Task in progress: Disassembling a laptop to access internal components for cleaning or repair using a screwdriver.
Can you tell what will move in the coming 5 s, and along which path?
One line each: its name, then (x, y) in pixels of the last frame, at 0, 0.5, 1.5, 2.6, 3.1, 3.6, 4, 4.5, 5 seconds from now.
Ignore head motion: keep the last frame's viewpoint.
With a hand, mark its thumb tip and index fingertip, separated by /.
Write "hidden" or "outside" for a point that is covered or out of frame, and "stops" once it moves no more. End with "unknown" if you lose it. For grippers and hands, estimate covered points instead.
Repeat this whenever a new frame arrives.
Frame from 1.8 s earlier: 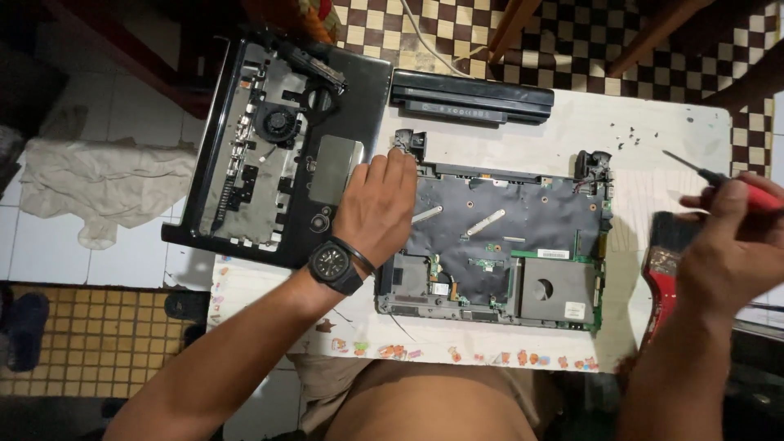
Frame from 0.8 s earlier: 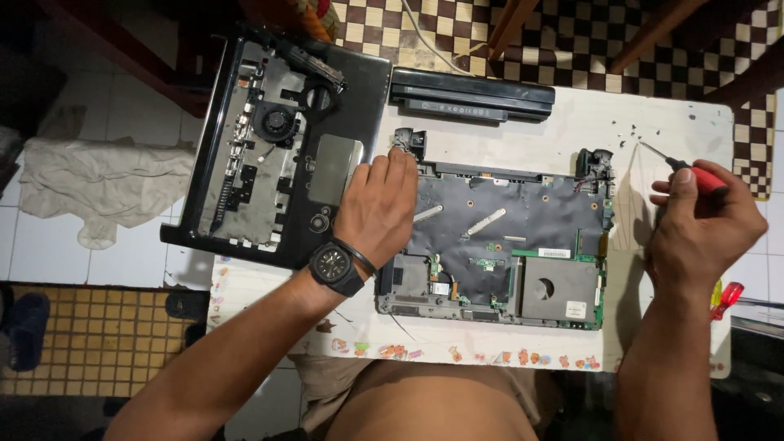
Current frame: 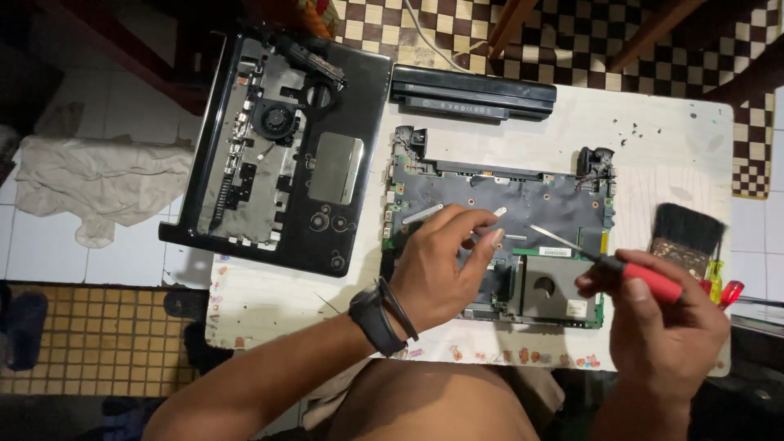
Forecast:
red-handled screwdriver with black collar: (619, 267) (601, 285) (581, 303) (619, 174) (672, 179) (666, 174) (660, 171) (657, 167) (675, 174)
left hand: (496, 236)/(496, 221) (506, 244)/(507, 248) (494, 270)/(493, 275) (418, 201)/(408, 163) stops
right hand: (628, 282)/(626, 255) (615, 303)/(606, 270) (590, 314)/(586, 291) (629, 160)/(629, 174) (686, 158)/(686, 188) (679, 151)/(680, 185) (671, 153)/(672, 176) (668, 149)/(686, 148) (690, 153)/(704, 160)

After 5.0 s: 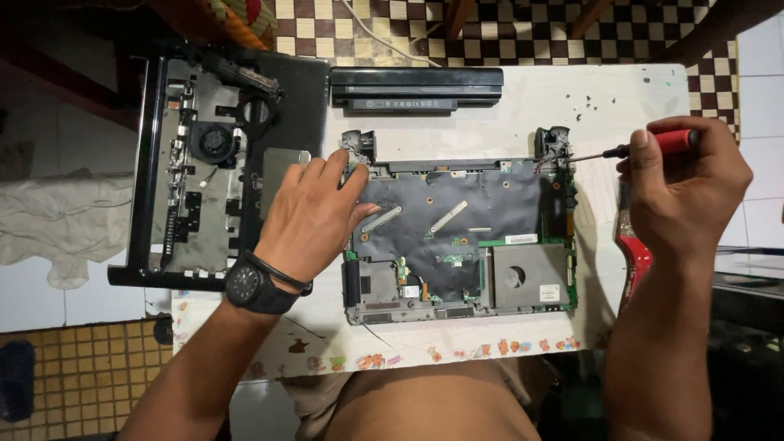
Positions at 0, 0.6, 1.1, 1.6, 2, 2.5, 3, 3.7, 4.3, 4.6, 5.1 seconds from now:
red-handled screwdriver with black collar: (628, 149) (663, 182) (680, 194) (682, 184) (674, 178) (638, 159) (620, 155) (598, 145) (608, 144) (610, 143) (598, 148)
left hand: (374, 205)/(360, 172) (441, 318)/(441, 199) (430, 309)/(439, 206) (428, 286)/(437, 230) (425, 296)/(435, 241) (425, 297)/(436, 238) (424, 299)/(436, 241) (398, 262)/(389, 176) (395, 261)/(396, 169) stops
right hand: (640, 126)/(655, 132) (688, 162)/(697, 167) (707, 173)/(712, 181) (711, 162)/(715, 169) (699, 159)/(703, 163) (654, 138)/(664, 144) (628, 141)/(646, 138) (619, 118)/(616, 114) (622, 135)/(613, 99) (619, 120)/(622, 116) (593, 125)/(616, 132)

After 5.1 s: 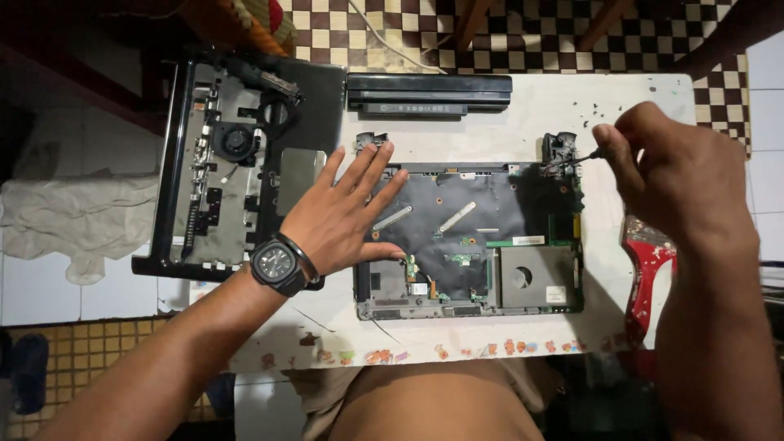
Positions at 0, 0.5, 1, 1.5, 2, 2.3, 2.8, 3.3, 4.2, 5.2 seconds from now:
red-handled screwdriver with black collar: (605, 152) (605, 155) (604, 158) (625, 152) (613, 144) (612, 148) (612, 150) (610, 150) (603, 147) (616, 146)
left hand: (403, 258)/(406, 171) (408, 249)/(408, 170) (416, 248)/(407, 169) stops
right hand: (601, 129)/(624, 136) (598, 140)/(615, 147) (595, 138)/(623, 159) (628, 126)/(633, 117) (611, 128)/(636, 121) (628, 136)/(631, 110) (624, 137)/(633, 128) (614, 132)/(629, 120) (599, 136)/(612, 130) (630, 158)/(627, 126)

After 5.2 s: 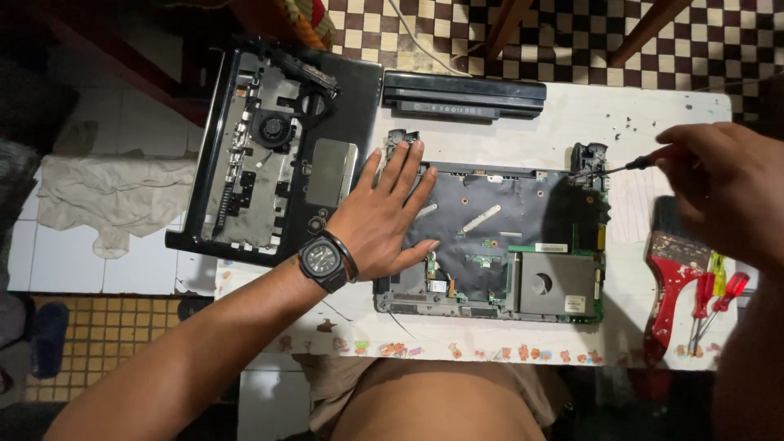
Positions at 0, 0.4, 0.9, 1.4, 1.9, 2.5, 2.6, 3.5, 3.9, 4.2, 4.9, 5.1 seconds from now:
right hand: (663, 173)/(663, 141) (672, 165)/(669, 143) (665, 159)/(668, 142) (665, 155)/(666, 139) (669, 157)/(669, 141) (660, 163)/(661, 140) (660, 156)/(667, 145) (666, 162)/(669, 143) (665, 157)/(676, 147) (655, 156)/(667, 145) (656, 163)/(665, 142) (651, 164)/(662, 145)

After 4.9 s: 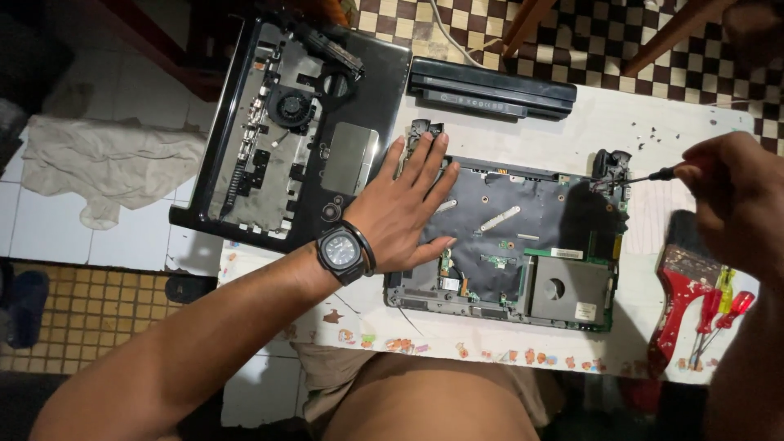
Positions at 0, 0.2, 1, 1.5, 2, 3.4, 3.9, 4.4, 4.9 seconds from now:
right hand: (680, 175)/(692, 155) (675, 175)/(688, 157) (681, 171)/(690, 163) (687, 171)/(690, 159) (693, 162)/(695, 150) (689, 181)/(690, 159) (697, 178)/(695, 160) (688, 180)/(697, 159) (690, 170)/(691, 154)

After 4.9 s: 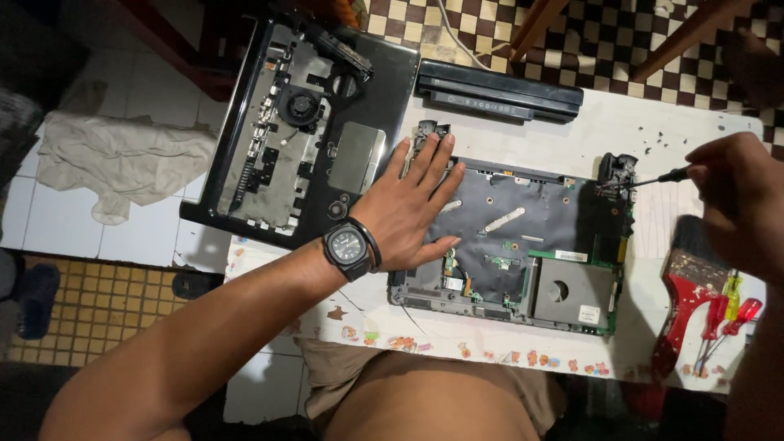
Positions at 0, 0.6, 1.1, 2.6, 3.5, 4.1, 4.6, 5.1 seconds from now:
right hand: (694, 174)/(695, 159) (695, 171)/(694, 154) (692, 176)/(697, 156) (679, 169)/(696, 167) (678, 175)/(690, 161) (690, 157)/(697, 161) (686, 172)/(693, 163) (689, 166)/(702, 159)

